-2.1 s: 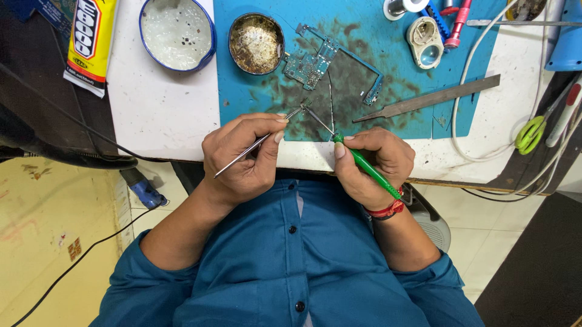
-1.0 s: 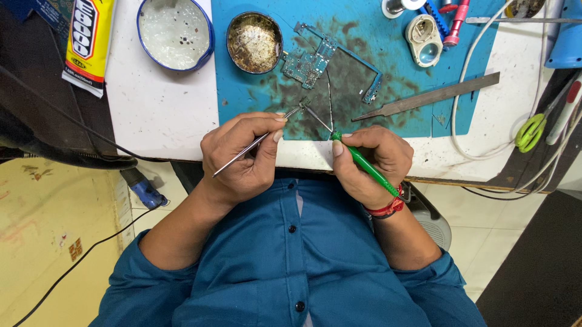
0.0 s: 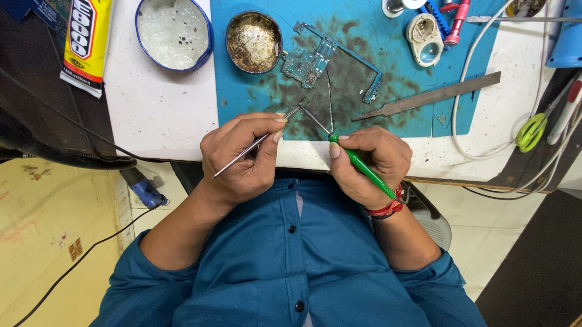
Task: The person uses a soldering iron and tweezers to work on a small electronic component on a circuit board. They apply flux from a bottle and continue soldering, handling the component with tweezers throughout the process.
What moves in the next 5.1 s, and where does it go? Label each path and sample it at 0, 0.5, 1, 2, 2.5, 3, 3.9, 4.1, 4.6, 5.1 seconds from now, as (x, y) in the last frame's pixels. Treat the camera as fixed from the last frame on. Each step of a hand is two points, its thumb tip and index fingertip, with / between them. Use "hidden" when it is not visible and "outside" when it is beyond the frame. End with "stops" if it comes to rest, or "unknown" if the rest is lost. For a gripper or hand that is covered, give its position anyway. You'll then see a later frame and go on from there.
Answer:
green soldering iron: (353, 156) (354, 156) (352, 160) (352, 157) (351, 158) (354, 156) (354, 155) (356, 153) stops
metal tweezers: (256, 143) (254, 142) (254, 143) (254, 144) (254, 144) (254, 144) (253, 142) (250, 140) (188, 117) (216, 50)
tiny electronic chip: (301, 105) (302, 104) (300, 107) (300, 106) (299, 105) (299, 105) (298, 103) (300, 101) (302, 91) (302, 91)
left hand: (278, 128)/(279, 123) (277, 128)/(278, 122) (277, 128)/(276, 122) (275, 130)/(276, 124) (275, 128)/(274, 124) (276, 129)/(275, 123) (274, 126)/(275, 121) (272, 125)/(273, 119) (215, 113)/(218, 126) (230, 75)/(207, 44)
right hand: (334, 144)/(347, 142) (338, 143)/(349, 142) (336, 148)/(347, 147) (336, 146)/(349, 144) (335, 145)/(349, 143) (337, 143)/(349, 142) (337, 141)/(349, 141) (341, 137)/(350, 137) (347, 133)/(357, 130) (343, 136)/(351, 134)

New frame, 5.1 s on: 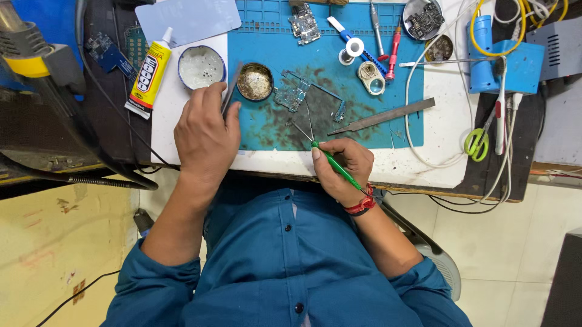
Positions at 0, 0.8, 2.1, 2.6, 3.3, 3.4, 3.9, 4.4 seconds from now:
green soldering iron: (330, 159) (378, 89) (339, 151) (334, 173) (329, 176) stops
metal tweezers: (230, 91) (220, 103) stops
white magnifying loupe: (371, 78) (364, 78) (273, 140) (279, 148) stops
left hand: (238, 106)/(225, 87) (275, 163)/(272, 157) (277, 152)/(267, 125) (284, 156)/(273, 133) stops
right hand: (317, 148)/(323, 146) (360, 90)/(375, 66) (333, 155)/(339, 137) (320, 163)/(330, 159) (314, 167)/(326, 164) stops

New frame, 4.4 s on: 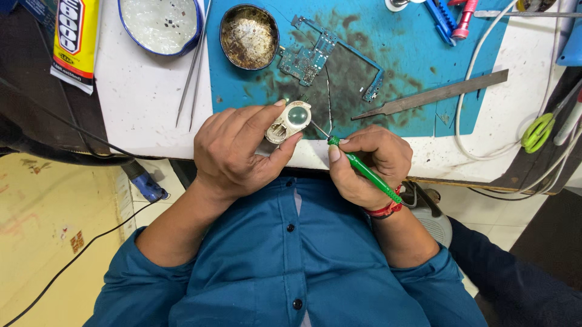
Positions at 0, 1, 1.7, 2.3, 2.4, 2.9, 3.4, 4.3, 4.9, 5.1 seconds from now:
green soldering iron: (354, 159) (354, 159) outside outside outside outside hidden hidden hidden hidden
white magnifying loupe: (288, 123) (289, 123) (251, 98) (240, 88) (239, 85) (235, 80) stops
left hand: (297, 134)/(280, 103) (296, 135)/(280, 102) (263, 114)/(242, 80) (247, 105)/(230, 80) (243, 102)/(230, 82) (247, 106)/(244, 104) (258, 113)/(255, 107) (258, 121)/(252, 117) (179, 109)/(321, 31) (176, 111)/(354, 22)
right hand: (334, 147)/(349, 146) (336, 147)/(351, 146) outside outside outside outside (353, 118)/(359, 106) (304, 100)/(314, 82) (290, 178)/(283, 176) (308, 190)/(302, 196)

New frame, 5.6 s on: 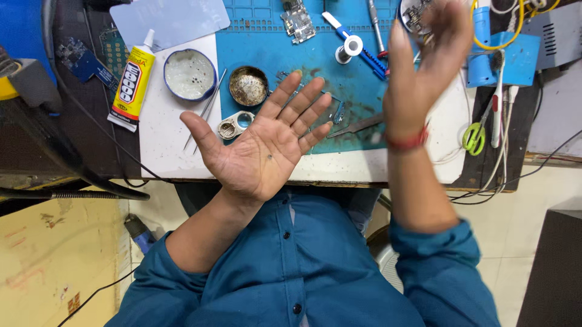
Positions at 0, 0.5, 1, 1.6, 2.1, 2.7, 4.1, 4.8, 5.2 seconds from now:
brown bottle with needle cap: hidden (412, 0) (319, 141) (305, 157) (301, 159) (461, 89) (463, 79) stops
tiny electronic chip: (269, 156) (256, 145) (263, 156) (263, 163) (265, 164) (261, 158) hidden (273, 156) (277, 158)
left hand: (180, 119)/(297, 80) (156, 111)/(279, 56) (170, 117)/(295, 78) (172, 121)/(300, 87) (177, 120)/(302, 90) (181, 120)/(295, 88) (178, 128)/(276, 75) (189, 120)/(304, 79) (195, 122)/(304, 82)
right hand: (391, 43)/(429, 24) (376, 23)/outside (350, 152)/(333, 109) (351, 150)/(325, 124) (350, 149)/(325, 124) (439, 98)/(476, 83) (244, 244)/(263, 159) (278, 221)/(291, 179) (260, 219)/(277, 170)

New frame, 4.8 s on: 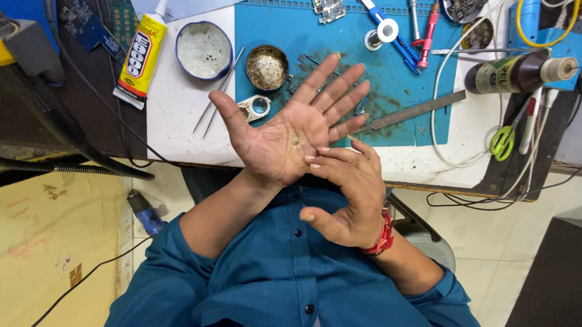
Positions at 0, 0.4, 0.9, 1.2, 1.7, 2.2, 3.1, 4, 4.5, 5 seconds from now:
metal tweezers: (221, 88) (221, 88) (221, 88) (221, 88) (221, 88) (221, 88) (221, 88) (205, 116) (385, 146) (361, 141)
tiny electronic chip: (296, 143) (299, 145) (304, 149) (298, 151) hidden hidden hidden hidden hidden (322, 115)
left hand: (207, 97)/(336, 59) (215, 100)/(335, 62) (219, 109)/(336, 71) (220, 116)/(328, 73) (163, 150)/(260, 85) (167, 150)/(257, 91) (258, 139)/(243, 119) (201, 141)/(197, 138) (319, 144)/(318, 122) (316, 142)/(318, 119)
right hand: (297, 212)/(313, 168) (278, 208)/(299, 157) (313, 158)/(320, 144) (304, 157)/(309, 153) (325, 121)/(334, 115) (331, 124)/(328, 110) (378, 107)/(398, 93) (352, 146)/(361, 135) (361, 133)/(367, 122) (337, 129)/(342, 119)

